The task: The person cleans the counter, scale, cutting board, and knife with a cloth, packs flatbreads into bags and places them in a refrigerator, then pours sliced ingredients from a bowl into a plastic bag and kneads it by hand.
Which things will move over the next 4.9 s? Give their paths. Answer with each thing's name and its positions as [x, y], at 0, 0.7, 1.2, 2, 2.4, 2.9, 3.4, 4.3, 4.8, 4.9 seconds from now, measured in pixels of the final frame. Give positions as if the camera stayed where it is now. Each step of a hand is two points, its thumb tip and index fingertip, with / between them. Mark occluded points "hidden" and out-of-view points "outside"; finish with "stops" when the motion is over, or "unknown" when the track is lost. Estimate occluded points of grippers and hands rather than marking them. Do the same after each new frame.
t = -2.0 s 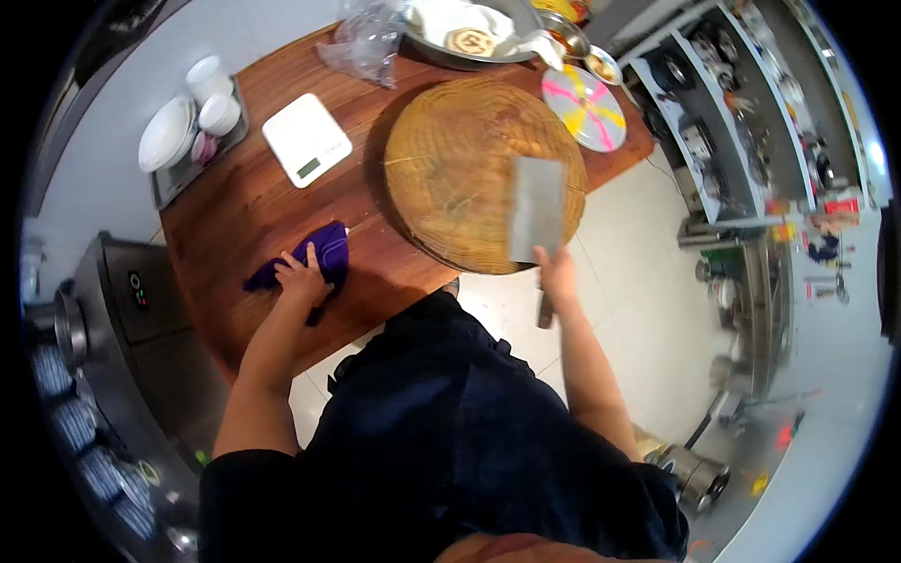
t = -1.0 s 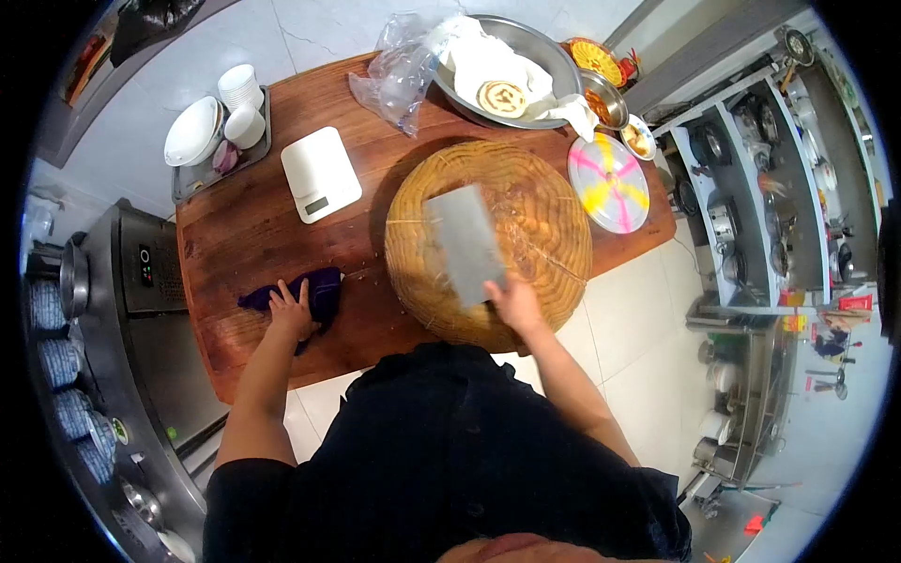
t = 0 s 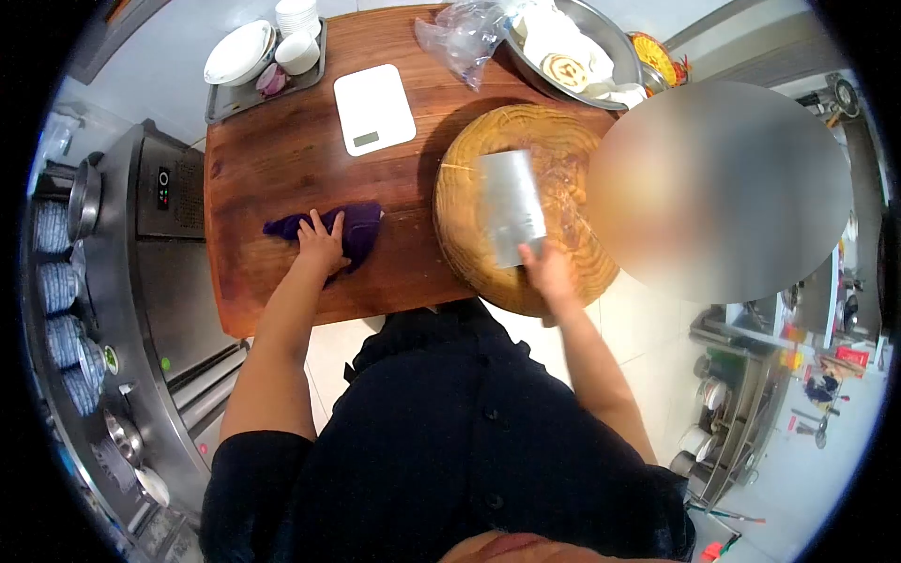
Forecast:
steel cleaver with wooden handle: [514, 215] [508, 263] [604, 289] [459, 194] [475, 209] [490, 219] [506, 231] [496, 240] [484, 260] [484, 274]
right hand: [520, 247]/[537, 246] [507, 297]/[522, 300] [590, 311]/[594, 322] [458, 252]/[466, 247] [470, 264]/[478, 276] [485, 282]/[496, 285] [504, 294]/[512, 293] [500, 306]/[511, 303] [496, 325]/[513, 327] [496, 336]/[514, 338]

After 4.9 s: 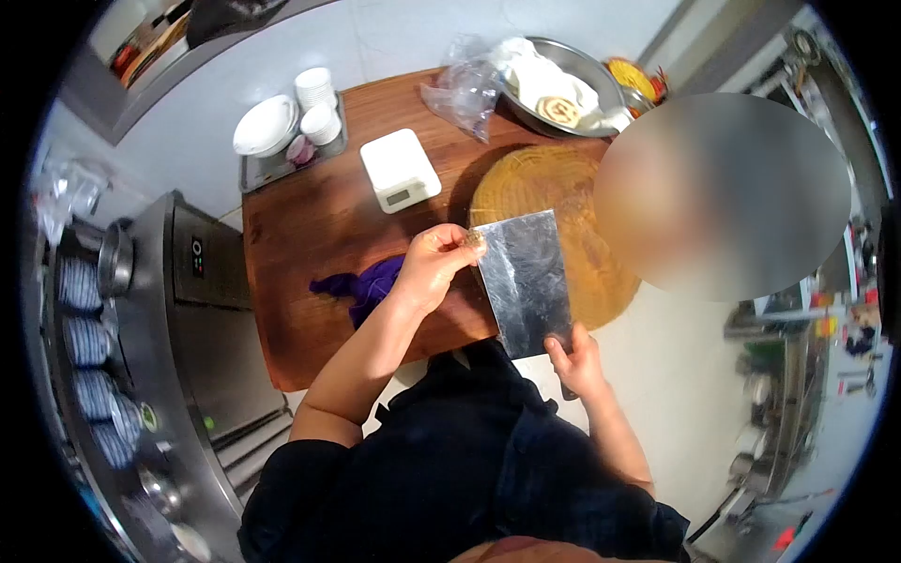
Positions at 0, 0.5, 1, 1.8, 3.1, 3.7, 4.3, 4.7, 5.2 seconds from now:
steel cleaver with wooden handle: [527, 290] [646, 352] [684, 408] [649, 407] [649, 424] [663, 378] [509, 343] [460, 301] [472, 277]
purple cleaning cloth: [366, 289] [366, 289] [366, 289] [366, 289] [366, 289] [366, 289] [323, 274] [308, 277] [308, 277]
red and black waste bucket: hidden hidden [634, 294] [582, 279] [604, 349] [593, 364] stops
left hand: [480, 244]/[476, 248] [601, 304]/[601, 304] [615, 330]/[615, 327] [572, 278]/[564, 281] [609, 393]/[610, 385] [498, 368]/[503, 356] [344, 290]/[343, 288] [362, 268]/[369, 256] [441, 212]/[445, 187]
right hand: [545, 341]/[561, 342] [637, 399]/[642, 407] [674, 434]/[673, 439] [645, 422]/[644, 424] [645, 442]/[641, 447] [655, 413]/[658, 412] [532, 390]/[531, 378] [480, 352]/[481, 338] [474, 326]/[478, 313]

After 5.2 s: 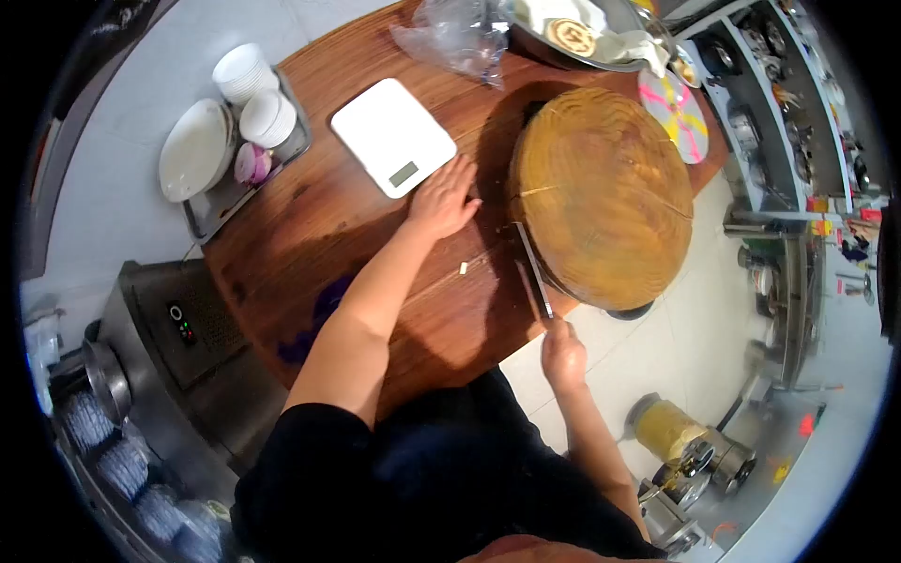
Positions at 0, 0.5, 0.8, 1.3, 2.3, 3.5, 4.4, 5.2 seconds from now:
steel cleaver with wooden handle: [535, 274] [484, 249] [482, 259] [542, 361] [600, 335] [712, 355] [708, 323] [720, 327]
left hand: [473, 197]/[471, 163] [444, 302]/[440, 273] [406, 301]/[401, 274] [448, 283]/[450, 257] [630, 317]/[631, 281] [702, 319]/[702, 304] [710, 308]/[707, 301] [364, 329]/[341, 319]
right hand: [553, 333]/[554, 317] [523, 304]/[522, 284] [520, 313]/[519, 292] [538, 394]/[540, 401] [595, 382]/[604, 382] [711, 378]/[707, 375] [707, 343]/[704, 343] [717, 349]/[717, 349]

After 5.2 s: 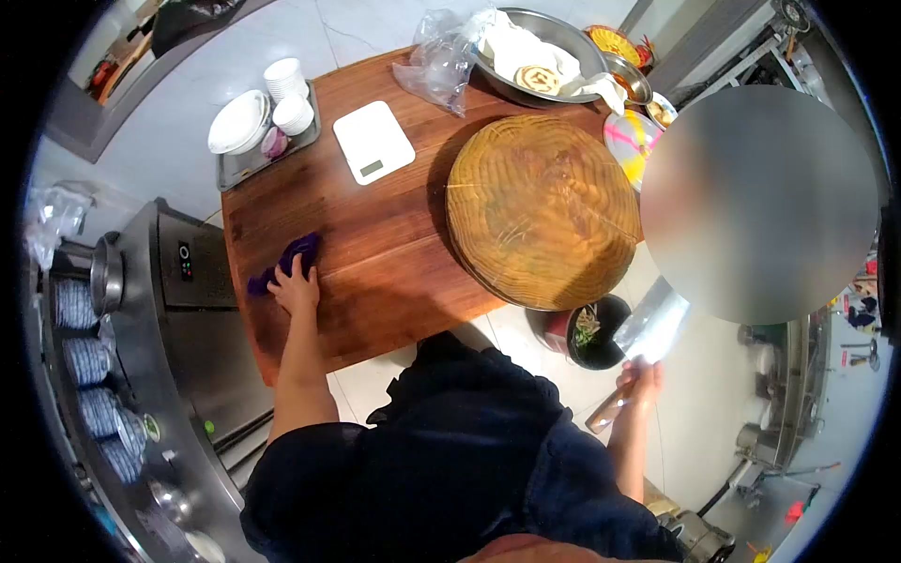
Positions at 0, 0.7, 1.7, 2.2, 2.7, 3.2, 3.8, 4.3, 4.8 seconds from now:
steel cleaver with wooden handle: [648, 329] [678, 263] [701, 284] [685, 301] [705, 331] [668, 276] [571, 232] [597, 261] [599, 232]
purple cleaning cloth: [287, 265] [510, 213] [550, 164] [549, 273] [620, 177] [518, 234] [586, 213] [569, 163] [551, 272]
left hand: [310, 270]/[296, 258] [512, 233]/[522, 207] [542, 173]/[549, 164] [550, 298]/[570, 281] [612, 181]/[621, 173] [517, 260]/[522, 243] [581, 239]/[595, 209] [561, 169]/[566, 151] [557, 242]/[584, 244]
right hand: [644, 355]/[644, 356] [672, 302]/[670, 297] [689, 322]/[689, 316] [675, 337]/[673, 335] [688, 361]/[688, 358] [661, 312]/[660, 306] [575, 294]/[577, 285] [601, 317]/[599, 309] [603, 267]/[598, 273]

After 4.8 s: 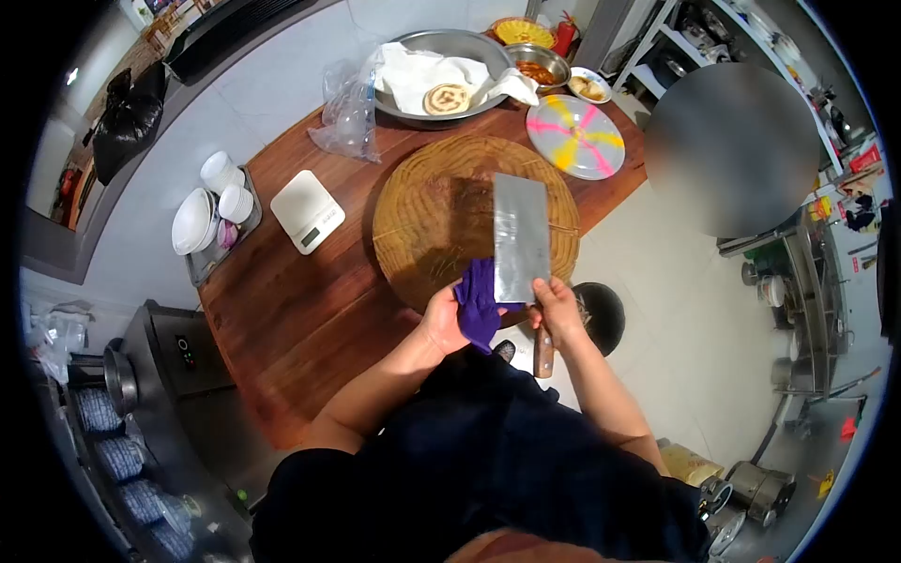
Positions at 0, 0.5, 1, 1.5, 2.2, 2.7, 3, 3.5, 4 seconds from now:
steel cleaver with wooden handle: [522, 245] [623, 266] [615, 262] [533, 243] [520, 267] [461, 223] [467, 221] stops
purple cleaning cloth: [480, 301] [445, 179] [483, 241] [262, 371] [313, 290] [291, 361] [240, 393] [337, 338] [364, 335]
left hand: [469, 274]/[498, 269] [459, 203]/[442, 170] [507, 268]/[513, 241] [287, 387]/[270, 370] [346, 312]/[341, 296] [309, 392]/[301, 370] [259, 416]/[247, 403] [335, 346]/[332, 338] [363, 357]/[335, 339]
right hand: [536, 280]/[533, 288] [622, 299]/[622, 301] [619, 292]/[618, 302] [542, 287]/[546, 300] [519, 313]/[520, 310] [466, 283]/[453, 258] [476, 285]/[465, 260] [492, 271]/[481, 254] [489, 273]/[483, 253]

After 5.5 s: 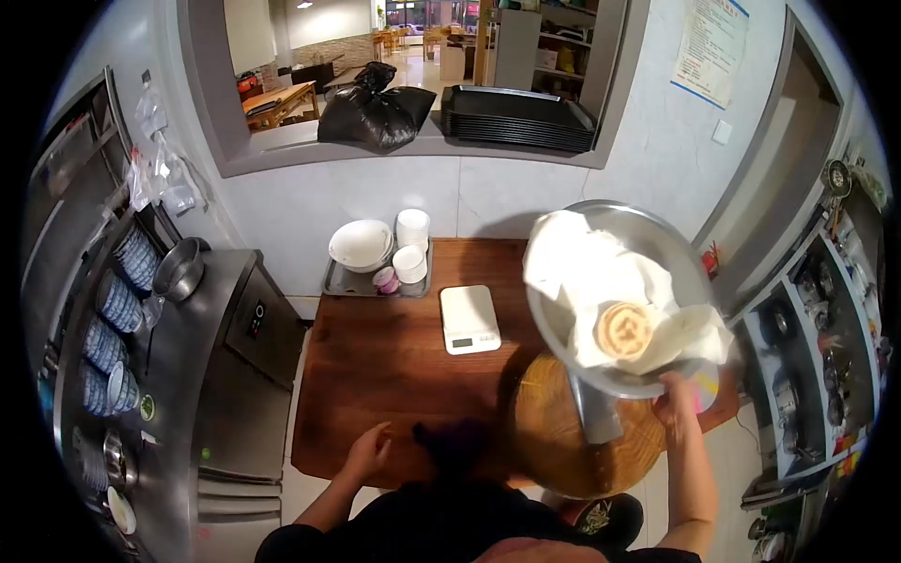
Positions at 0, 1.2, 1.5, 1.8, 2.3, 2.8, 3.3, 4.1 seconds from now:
large steel basin lined with white cloth: [619, 298] [376, 410] stops
stack of round flatbreads: [622, 331] [396, 426] [382, 429] [367, 435] [349, 425] [345, 437] [344, 438] [337, 441]
left hand: [389, 442]/[388, 424] [293, 440]/[287, 418] [304, 446]/[301, 427] [328, 437]/[322, 409] [331, 433]/[332, 413] [325, 449]/[326, 424] stops
right hand: [661, 374]/[662, 371] [388, 428]/[405, 398] [376, 427]/[391, 406] [369, 421]/[387, 412] [355, 445]/[382, 413] [364, 446]/[374, 427] [378, 447]/[388, 440] [348, 468]/[354, 442]

